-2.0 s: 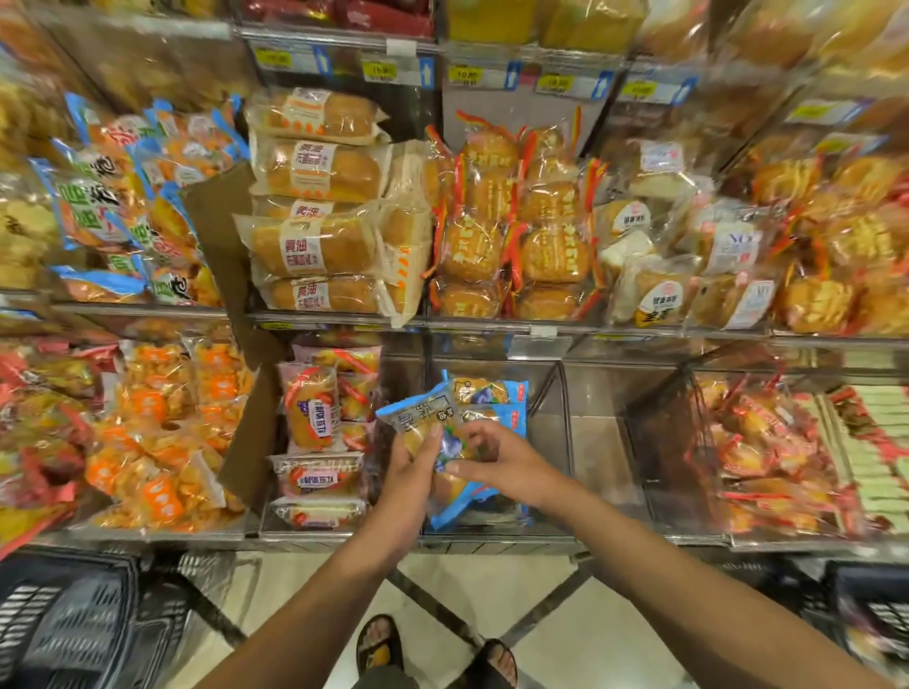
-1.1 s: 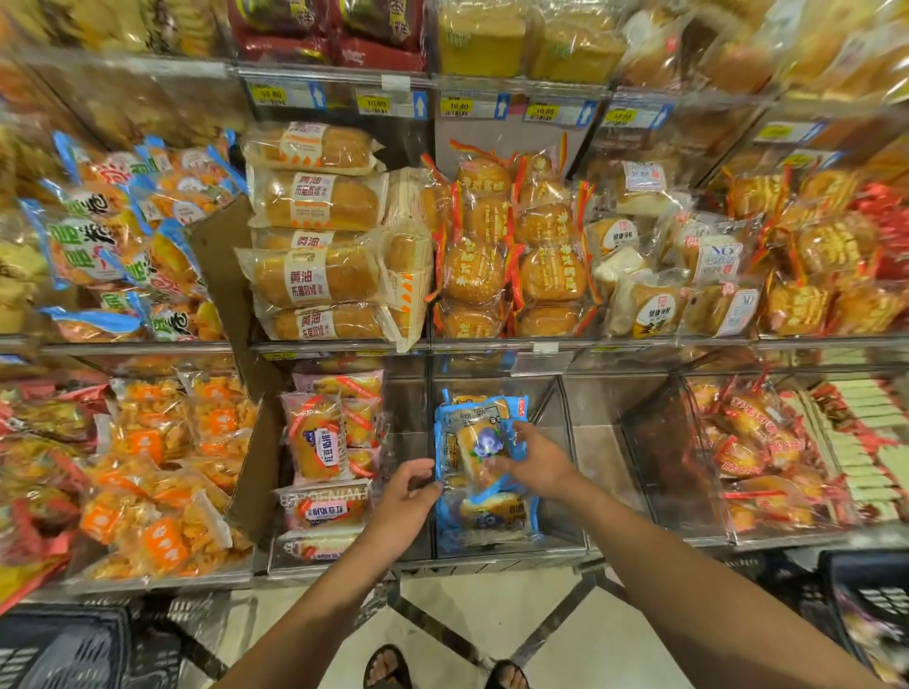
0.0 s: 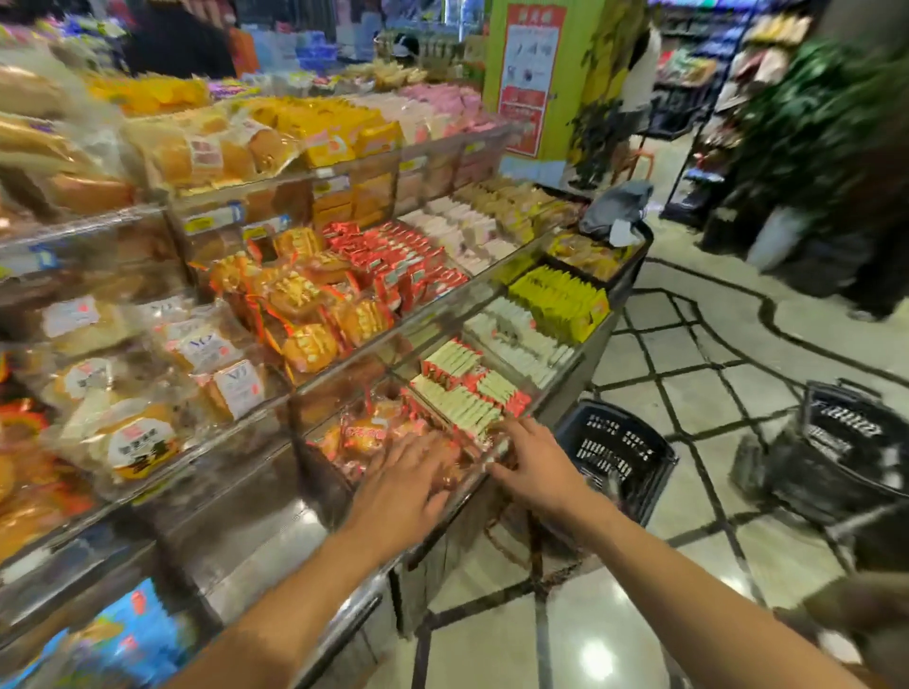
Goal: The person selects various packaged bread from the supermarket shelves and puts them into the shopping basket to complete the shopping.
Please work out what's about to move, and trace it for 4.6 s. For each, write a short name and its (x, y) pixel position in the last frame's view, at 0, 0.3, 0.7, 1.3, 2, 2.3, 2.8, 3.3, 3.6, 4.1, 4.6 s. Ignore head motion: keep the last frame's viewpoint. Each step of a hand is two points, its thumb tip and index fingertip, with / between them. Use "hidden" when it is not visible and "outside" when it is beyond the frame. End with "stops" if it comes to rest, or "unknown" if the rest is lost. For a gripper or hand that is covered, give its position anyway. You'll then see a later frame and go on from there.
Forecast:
clear bread packet with pink label: hidden hidden hidden hidden (570, 487) (576, 471) (566, 469) (603, 419) (630, 387) (587, 383) (428, 473)
clear bread packet with pink label: hidden hidden (602, 510) (602, 510) (602, 507) (600, 509) (597, 522) (648, 461) (677, 423) (647, 390) (492, 422)
left hand: (447, 487)/(449, 439) (567, 445)/(571, 407) (612, 411)/(618, 387) (610, 424)/(602, 414) (580, 496)/(557, 478) (588, 478)/(572, 476) (586, 472)/(556, 465) (621, 427)/(598, 417) (647, 397)/(623, 383) (613, 392)/(572, 376) (455, 473)/(410, 466)
right hand: (487, 465)/(496, 429) (609, 436)/(619, 413) (665, 403)/(678, 401) (655, 429)/(657, 431) (609, 496)/(617, 499) (602, 497)/(611, 502) (591, 509)/(606, 520) (633, 450)/(642, 451) (659, 400)/(673, 417) (642, 377)/(642, 383) (488, 437)/(489, 422)

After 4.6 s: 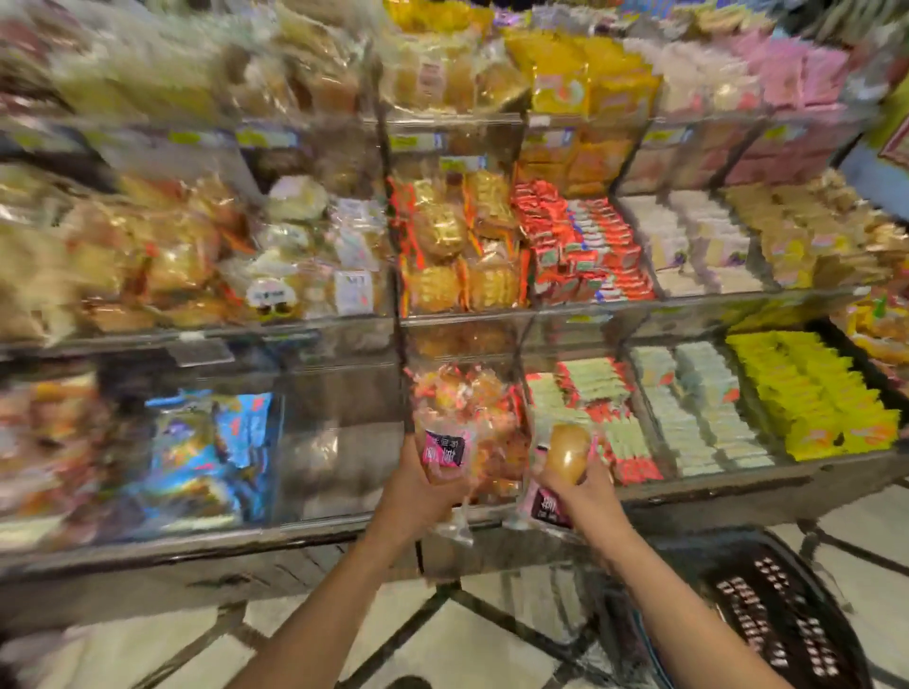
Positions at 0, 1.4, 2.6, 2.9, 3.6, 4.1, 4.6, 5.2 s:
clear bread packet with pink label: (446, 463) (225, 428) (259, 438) (304, 414) (323, 442) (328, 444) (311, 434) hidden
clear bread packet with pink label: (561, 466) (328, 431) (336, 424) stops
left hand: (471, 483)/(437, 445) (246, 441)/(214, 427) (234, 422)/(249, 428) (260, 425)/(256, 415) (277, 462)/(272, 432) (276, 463)/(271, 431) (272, 459)/(268, 422) (372, 411)/(383, 367)
right hand: (532, 476)/(549, 462) (334, 418)/(329, 412) (256, 451)/(267, 431) (305, 426)/(316, 399) (336, 455)/(331, 435) (338, 462)/(341, 434) (329, 437)/(332, 419) (453, 400)/(471, 369)

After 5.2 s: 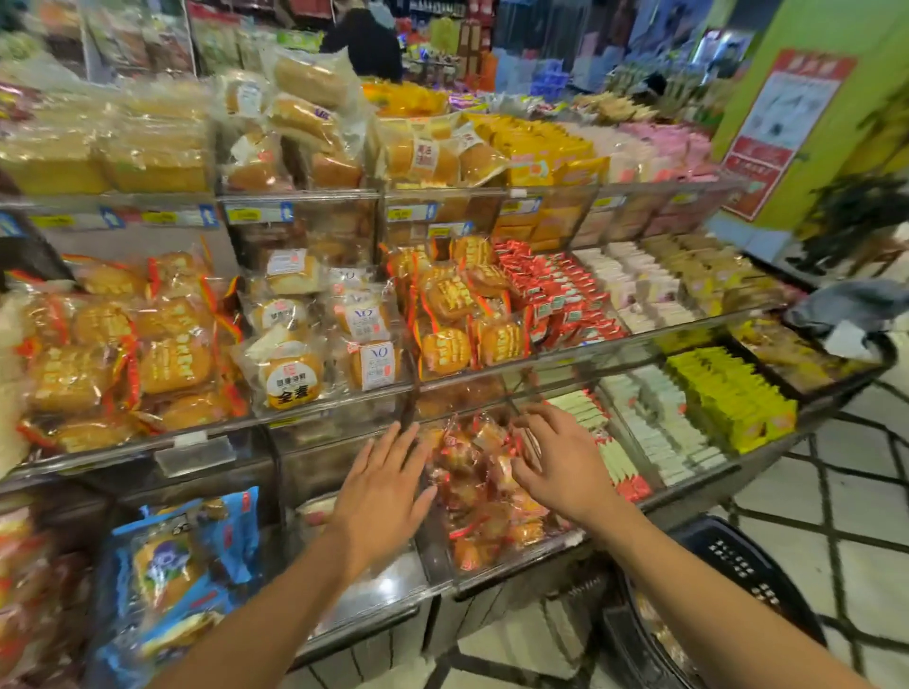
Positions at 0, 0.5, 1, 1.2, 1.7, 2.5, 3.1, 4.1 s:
clear bread packet with pink label: hidden hidden hidden hidden hidden (673, 626) (689, 603) (647, 581)
clear bread packet with pink label: hidden hidden hidden hidden (679, 577) (679, 577) (679, 577) (652, 598)
left hand: (433, 486)/(426, 438) (719, 495)/(695, 459) (802, 540)/(802, 504) (781, 545)/(783, 516) (691, 587)/(684, 566) (647, 605)/(646, 579) (700, 596)/(687, 599) (652, 572)/(642, 577)
right hand: (515, 459)/(518, 426) (789, 495)/(798, 452) (862, 541)/(878, 523) (845, 557)/(861, 550) (725, 618)/(733, 619) (671, 622)/(681, 637) (698, 601)/(691, 602) (647, 595)/(651, 611)

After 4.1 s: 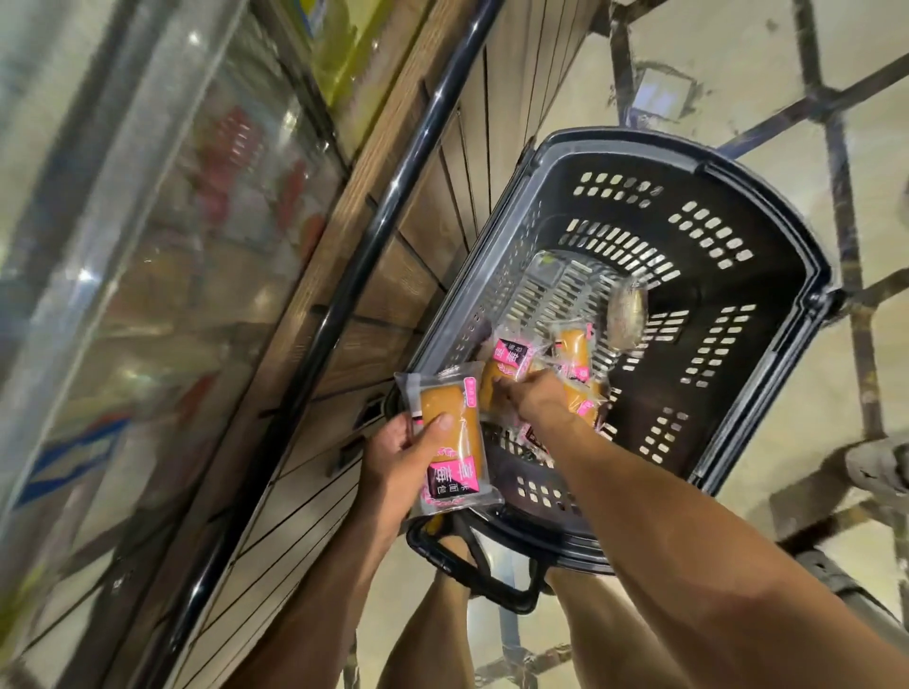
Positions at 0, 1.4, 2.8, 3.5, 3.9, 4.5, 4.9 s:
clear bread packet with pink label: (449, 438) hidden hidden hidden hidden hidden outside
clear bread packet with pink label: (504, 372) hidden outside outside outside outside outside

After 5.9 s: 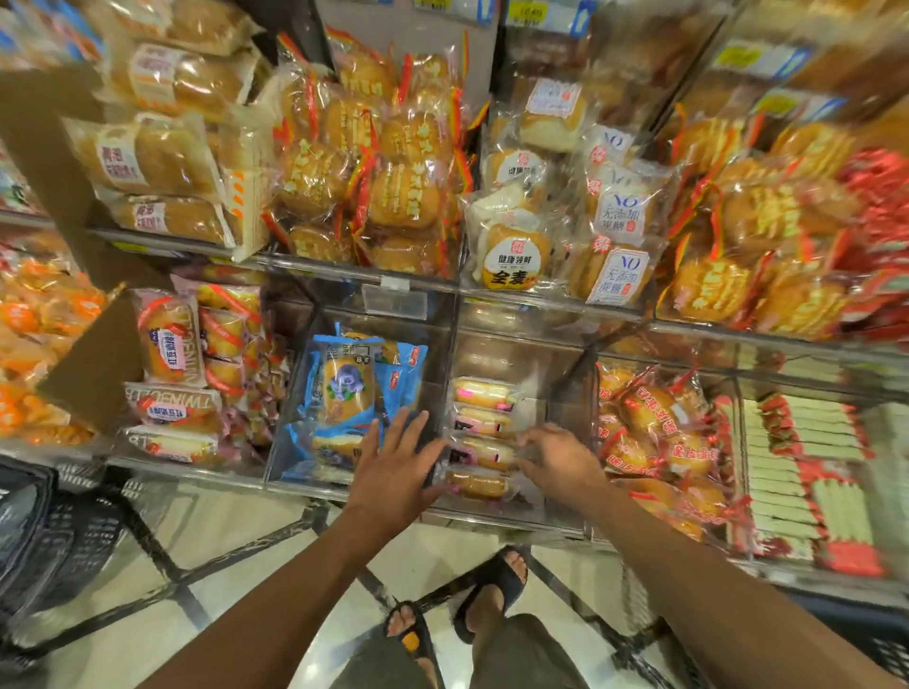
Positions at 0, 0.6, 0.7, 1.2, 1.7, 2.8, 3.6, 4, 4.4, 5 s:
clear bread packet with pink label: hidden hidden hidden hidden hidden (751, 687) (796, 682) (784, 652) (785, 652) (862, 673)
left hand: (447, 487)/(439, 441) (701, 485)/(719, 418) (775, 522)/(795, 456) outside outside (774, 675)/(776, 661) outside/(796, 675) (804, 663)/(777, 640) (807, 658)/(773, 621) (877, 685)/(856, 664)
right hand: (517, 464)/(515, 445) (816, 510)/(836, 461) outside outside outside outside outside/(819, 688) outside outside outside

